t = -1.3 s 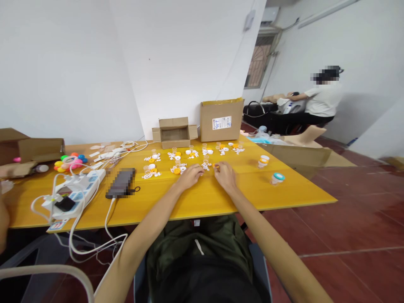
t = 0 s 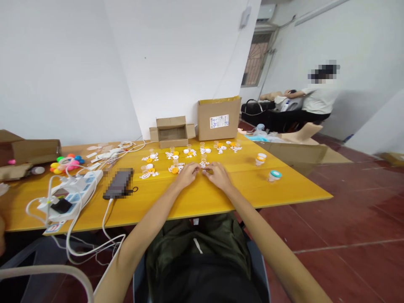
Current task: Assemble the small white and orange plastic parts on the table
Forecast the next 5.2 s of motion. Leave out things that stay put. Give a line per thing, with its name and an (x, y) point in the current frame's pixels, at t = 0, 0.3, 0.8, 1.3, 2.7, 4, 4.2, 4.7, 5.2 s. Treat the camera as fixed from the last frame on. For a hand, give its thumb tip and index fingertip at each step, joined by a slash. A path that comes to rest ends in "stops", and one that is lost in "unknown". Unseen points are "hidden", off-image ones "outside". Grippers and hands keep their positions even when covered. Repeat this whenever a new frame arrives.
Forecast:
left hand: (195, 172)/(201, 172) (194, 172)/(200, 173) (191, 170)/(200, 168) (187, 168)/(196, 161) (187, 163)/(194, 159) (186, 164)/(194, 159) (187, 164)/(194, 160) (191, 167)/(198, 163) (175, 157)/(177, 156)
right hand: (202, 172)/(200, 172) (204, 170)/(201, 170) (205, 163)/(206, 158) (195, 161)/(195, 156) (192, 163)/(192, 163) (193, 169)/(201, 162) (195, 165)/(202, 161) (201, 161)/(202, 159) (203, 161)/(202, 159)

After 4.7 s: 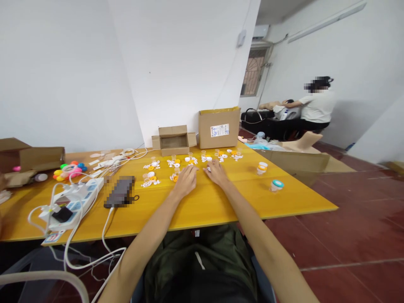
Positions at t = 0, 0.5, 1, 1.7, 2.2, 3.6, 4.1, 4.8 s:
left hand: (193, 175)/(200, 172) (177, 165)/(179, 164) (177, 165)/(177, 168) (178, 164)/(180, 169) (178, 165)/(180, 170) (169, 157)/(173, 166) (168, 156)/(173, 164) (177, 162)/(177, 168)
right hand: (203, 169)/(204, 167) (205, 169)/(204, 168) (206, 166)/(204, 165) (180, 185)/(180, 172) (180, 184)/(177, 174) (172, 186)/(175, 177) (170, 181)/(173, 175) (177, 187)/(177, 176)

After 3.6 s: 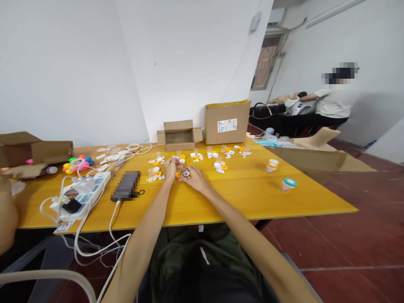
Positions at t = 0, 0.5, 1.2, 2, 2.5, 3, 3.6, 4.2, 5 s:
left hand: (174, 152)/(177, 161) (173, 151)/(178, 160) (182, 157)/(182, 164) (182, 158)/(182, 165) (181, 157)/(183, 164) (180, 157)/(182, 164) (180, 157)/(183, 163) (176, 152)/(179, 161) (192, 161)/(193, 165)
right hand: (177, 181)/(180, 172) (174, 177)/(177, 170) (181, 182)/(182, 171) (185, 179)/(184, 174) (181, 179)/(182, 174) (184, 171)/(180, 169) (181, 173)/(179, 166) (172, 179)/(174, 162) (258, 160)/(253, 156)

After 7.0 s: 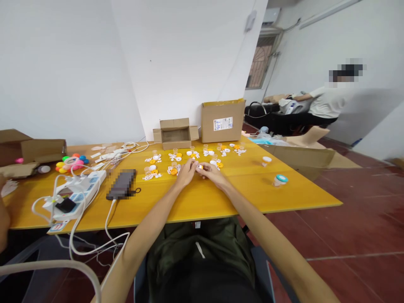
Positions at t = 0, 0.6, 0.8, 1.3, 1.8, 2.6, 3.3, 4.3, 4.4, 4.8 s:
right hand: (193, 169)/(195, 170) (192, 176)/(195, 171) (192, 176)/(194, 171) (192, 176)/(195, 171) (193, 175)/(195, 171) (193, 175)/(197, 170) (193, 175)/(195, 170) (198, 169)/(202, 165) stops

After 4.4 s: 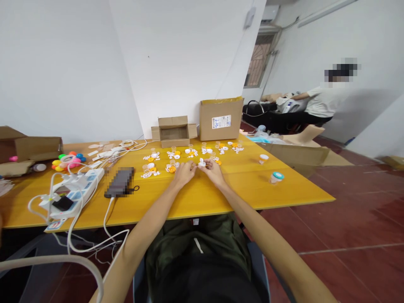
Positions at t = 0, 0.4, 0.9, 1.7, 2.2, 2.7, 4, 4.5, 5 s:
small clear toy cup with orange and white top: (202, 164) (203, 164) (205, 163) (200, 166) (199, 166) (198, 167) (193, 169) (196, 164) (197, 164)
left hand: (195, 167)/(195, 168) (191, 166)/(191, 159) (193, 170)/(195, 169) (195, 166)/(198, 164) (197, 165)/(198, 165) (197, 165)/(198, 167) (194, 160)/(193, 160) (198, 162)/(198, 165) (200, 159)/(200, 163)
right hand: (196, 166)/(201, 162) (196, 165)/(201, 163) (198, 163)/(203, 162) (196, 168)/(200, 163) (195, 170)/(195, 165) (193, 171)/(191, 167) (188, 176)/(188, 174) (197, 163)/(195, 169) (196, 163)/(195, 169)

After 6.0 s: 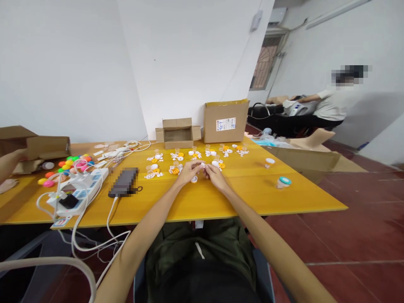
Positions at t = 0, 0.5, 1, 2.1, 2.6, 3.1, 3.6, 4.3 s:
left hand: (206, 166)/(206, 165) (205, 166)/(206, 165) (204, 167)/(206, 164) (193, 167)/(197, 170) (193, 167)/(196, 172) (197, 164)/(199, 168) (199, 166)/(201, 166) (204, 165)/(203, 165)

